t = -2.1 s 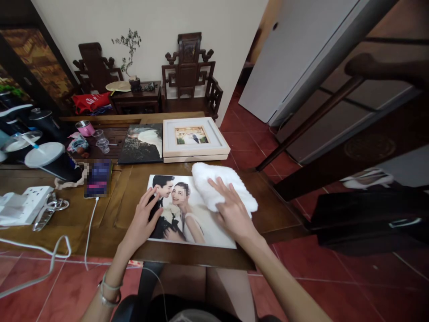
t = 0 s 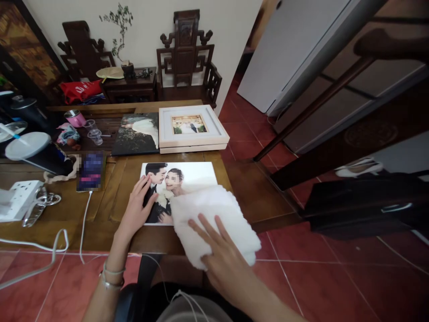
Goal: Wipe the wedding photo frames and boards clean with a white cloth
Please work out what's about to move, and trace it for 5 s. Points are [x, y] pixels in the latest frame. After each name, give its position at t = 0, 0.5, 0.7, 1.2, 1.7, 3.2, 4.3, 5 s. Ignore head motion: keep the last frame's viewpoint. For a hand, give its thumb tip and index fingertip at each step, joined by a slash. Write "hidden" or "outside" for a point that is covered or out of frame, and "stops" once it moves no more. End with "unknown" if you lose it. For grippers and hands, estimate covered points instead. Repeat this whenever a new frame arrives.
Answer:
white cloth: [214, 225] [206, 173] [213, 201] [205, 182] [210, 227] [192, 186] [190, 219] [213, 217]
right hand: [210, 260]/[203, 266] [199, 186]/[193, 187] [205, 230]/[201, 237] [198, 200]/[191, 202] [208, 263]/[195, 265] [179, 208]/[172, 206] [206, 245]/[186, 249] [208, 251]/[200, 257]

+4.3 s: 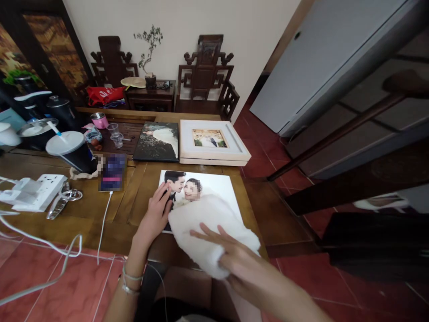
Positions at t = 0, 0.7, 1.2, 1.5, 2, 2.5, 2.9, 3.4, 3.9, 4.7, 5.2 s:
white cloth: [211, 233] [233, 234] [226, 179] [233, 215] [217, 184] [219, 242] [201, 187] [230, 226] [185, 175] [231, 212] [227, 189]
right hand: [229, 263]/[206, 264] [228, 270]/[218, 275] [227, 189]/[216, 191] [233, 252]/[219, 252] [204, 199]/[198, 196] [209, 277]/[195, 274] [183, 202]/[175, 198] [238, 258]/[220, 260] [178, 189]/[172, 191] [234, 249]/[220, 253] [224, 210]/[216, 213]

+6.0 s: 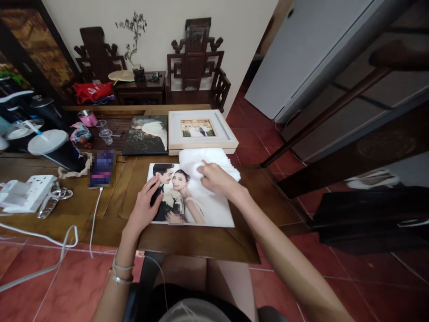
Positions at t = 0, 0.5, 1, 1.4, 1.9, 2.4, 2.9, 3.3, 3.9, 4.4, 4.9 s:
white cloth: [208, 165] [222, 226] [206, 184] [205, 210] [198, 191] [193, 182] [207, 214] [205, 185] [224, 196] [171, 166] [219, 178]
right hand: [207, 180]/[198, 184] [226, 260]/[209, 262] [193, 208]/[188, 206] [207, 233]/[191, 237] [184, 221]/[178, 220] [189, 195]/[178, 195] [210, 245]/[192, 243] [187, 205]/[178, 203] [230, 220]/[219, 227] [166, 178]/[160, 181] [221, 204]/[212, 206]

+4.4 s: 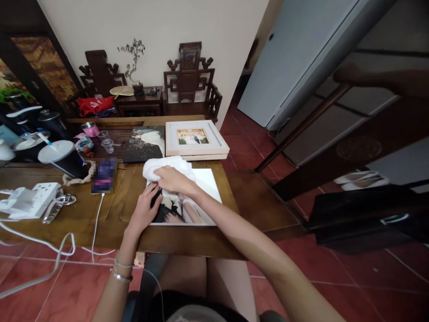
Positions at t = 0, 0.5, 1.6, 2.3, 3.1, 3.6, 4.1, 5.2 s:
white cloth: [169, 171] [214, 182] [219, 231] [215, 193] [207, 177] [203, 195] [210, 206] [205, 223]
right hand: [165, 182]/[160, 185] [216, 206]/[208, 208] [227, 270]/[212, 273] [212, 223]/[204, 226] [208, 196]/[199, 197] [211, 219]/[199, 225] [199, 238]/[195, 240] [211, 263]/[192, 263]

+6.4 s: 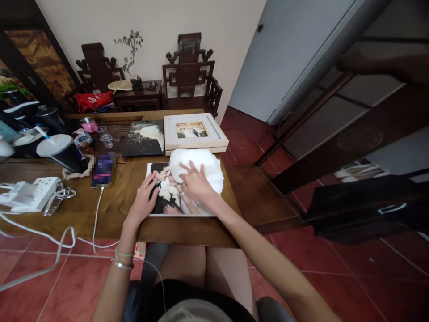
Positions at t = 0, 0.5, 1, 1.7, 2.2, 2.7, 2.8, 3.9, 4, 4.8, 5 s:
white cloth: [196, 170] [199, 199] [198, 190] [178, 189] [211, 179] [201, 168] [200, 167] [210, 188] [214, 207] [212, 205] [213, 214]
left hand: [159, 188]/[161, 175] [160, 187]/[162, 175] [160, 188]/[162, 175] [148, 182]/[152, 169] [160, 188]/[162, 177] stops
right hand: [187, 186]/[180, 183] [195, 223]/[184, 223] [185, 218]/[179, 217] [171, 219]/[164, 218] [198, 192]/[190, 192] unknown

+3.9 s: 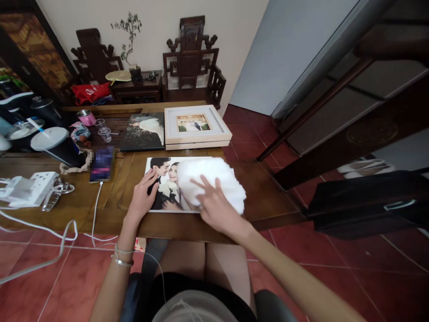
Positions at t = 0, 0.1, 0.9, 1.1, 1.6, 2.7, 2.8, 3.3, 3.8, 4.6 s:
white cloth: [210, 183] [214, 202] [212, 200] [213, 211] [202, 165] [201, 214] [201, 217] [187, 166] [200, 177] [203, 175]
right hand: [206, 211]/[196, 211] [212, 236]/[200, 236] [202, 230]/[194, 229] [212, 239]/[201, 243] [190, 187]/[185, 186] [192, 242]/[182, 240] [193, 243]/[184, 244] [170, 187]/[167, 184] [184, 193]/[178, 190] [190, 185]/[184, 189]

